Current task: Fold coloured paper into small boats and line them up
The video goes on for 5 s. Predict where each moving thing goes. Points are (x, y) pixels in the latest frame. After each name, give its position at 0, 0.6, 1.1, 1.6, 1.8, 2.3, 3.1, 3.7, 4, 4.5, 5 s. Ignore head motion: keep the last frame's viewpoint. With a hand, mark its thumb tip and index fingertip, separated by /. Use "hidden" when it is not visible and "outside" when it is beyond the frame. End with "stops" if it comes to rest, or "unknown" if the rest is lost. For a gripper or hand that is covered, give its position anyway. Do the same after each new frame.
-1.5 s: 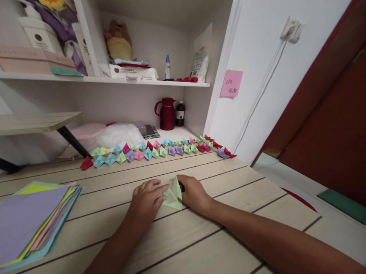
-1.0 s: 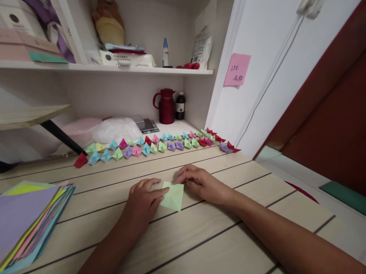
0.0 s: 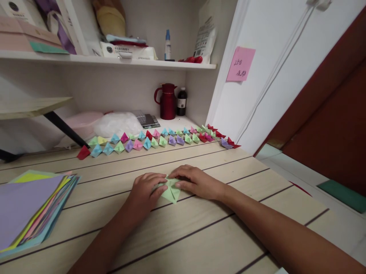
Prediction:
left hand: (165, 186)/(169, 184) (164, 185)/(171, 184) (164, 187)/(168, 183) (163, 189)/(168, 186) (162, 187)/(164, 188) (160, 186)/(163, 174) (166, 197)/(168, 179) (163, 190)/(168, 187) (162, 189)/(167, 191) (163, 190)/(168, 174) (163, 191)/(167, 176)
right hand: (176, 186)/(168, 180) (177, 192)/(167, 178) (178, 191)/(170, 179) (178, 187)/(177, 185) (176, 182)/(178, 182) (170, 177)/(174, 173) (174, 180)/(171, 182) (175, 186)/(177, 176) (176, 184)/(176, 175) (173, 185)/(173, 184) (171, 190)/(173, 183)

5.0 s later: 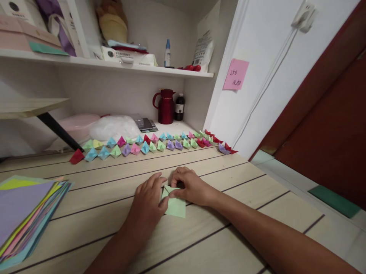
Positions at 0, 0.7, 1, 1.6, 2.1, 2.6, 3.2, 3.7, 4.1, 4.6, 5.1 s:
light green folded paper: (174, 202) (173, 178) (176, 181) (177, 184) (163, 198) (168, 192) (168, 193) (169, 192) (169, 194) stops
left hand: (162, 198)/(166, 182) (169, 182)/(164, 182) (173, 185)/(165, 175) (168, 186)/(166, 188) (150, 180)/(157, 178) (163, 197)/(169, 195) (158, 194)/(159, 198) (159, 195)/(157, 199) (162, 193)/(169, 193) (163, 201)/(170, 203) (167, 202)/(173, 205)
right hand: (170, 197)/(173, 189) (173, 181)/(176, 176) (177, 184)/(177, 180) (176, 182)/(179, 183) (168, 194)/(172, 200) (177, 197)/(174, 193) (174, 193)/(179, 194) (177, 192)/(168, 179) (174, 192)/(170, 193) (179, 195)/(175, 190) (172, 193)/(172, 186)

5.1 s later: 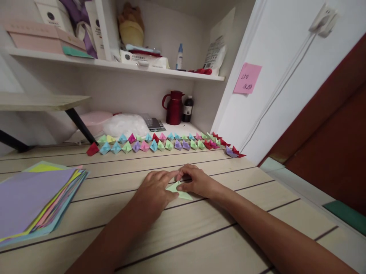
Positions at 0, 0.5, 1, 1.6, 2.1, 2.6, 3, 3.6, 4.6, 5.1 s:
light green folded paper: (178, 190) (182, 192) (185, 171) (180, 177) (186, 172) (185, 171) (183, 173) (184, 174) (185, 174) (182, 177)
left hand: (175, 196)/(180, 199) (169, 190)/(177, 191) (179, 181)/(176, 175) (173, 178)/(174, 183) (173, 176)/(174, 177) (175, 177)/(179, 177) (173, 176)/(178, 173) (175, 175)/(178, 175) (178, 178)/(182, 176) (180, 181)/(178, 182)
right hand: (179, 189)/(179, 182) (178, 188)/(181, 182) (187, 166)/(190, 162) (182, 176)/(184, 157) (187, 168)/(189, 175) (189, 167)/(189, 171) (188, 170)/(188, 173) (189, 170)/(189, 172) (190, 170)/(190, 173) (186, 175)/(187, 180)

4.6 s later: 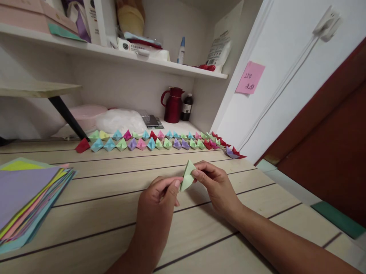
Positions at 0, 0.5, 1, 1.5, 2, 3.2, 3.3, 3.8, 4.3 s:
light green folded paper: (188, 176) (183, 179) (180, 169) (189, 180) (193, 179) (185, 177) (187, 178) (186, 179) (182, 177)
left hand: (180, 181)/(184, 178) (181, 184)/(178, 185) (184, 175)/(185, 175) (191, 184)/(191, 181) (191, 182)/(192, 182) (177, 177)/(184, 175) (175, 176)/(179, 168) (185, 183)/(180, 171) (182, 181)/(178, 175)
right hand: (192, 172)/(193, 175) (189, 178)/(189, 183) (206, 157)/(187, 168) (201, 179)/(196, 176) (200, 180)/(197, 181) (190, 183)/(191, 170) (192, 178)/(193, 169) (193, 179)/(191, 171) (185, 183)/(187, 174)

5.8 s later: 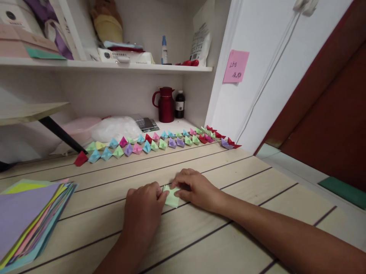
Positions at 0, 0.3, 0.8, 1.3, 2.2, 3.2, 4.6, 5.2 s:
left hand: (165, 192)/(160, 202) (163, 193)/(165, 194) (172, 209)/(170, 198) (168, 197)/(172, 202) (167, 202)/(171, 197) (165, 194)/(163, 200) (162, 188)/(165, 169) (161, 188)/(162, 174)
right hand: (178, 194)/(172, 189) (178, 195)/(171, 197) (178, 200)/(173, 196) (177, 205)/(173, 195) (178, 198)/(175, 192) (172, 194)/(176, 191) (173, 196)/(170, 196) (174, 190)/(175, 189)

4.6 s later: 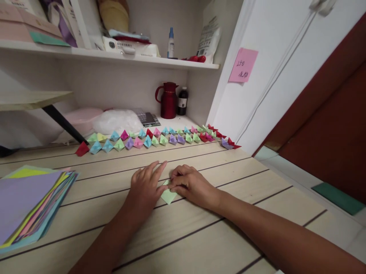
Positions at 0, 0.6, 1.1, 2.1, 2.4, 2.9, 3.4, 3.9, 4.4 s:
light green folded paper: (168, 193) (168, 191) (166, 192) (165, 173) (167, 165) (168, 169) (165, 163) (165, 167) (168, 179)
left hand: (161, 182)/(165, 164) (159, 182)/(161, 169) (157, 181)/(158, 169) (160, 177)/(163, 175) (169, 175)/(163, 166) (161, 175)/(167, 175) (160, 171)/(156, 155) (160, 173)/(161, 173) (157, 185)/(166, 184)
right hand: (171, 191)/(168, 190) (173, 184)/(174, 184) (171, 191)/(168, 181) (167, 175)/(169, 175) (171, 169)/(177, 168) (171, 169)/(172, 149) (171, 167)/(177, 170) (175, 168)/(172, 172) (178, 179)/(165, 176)

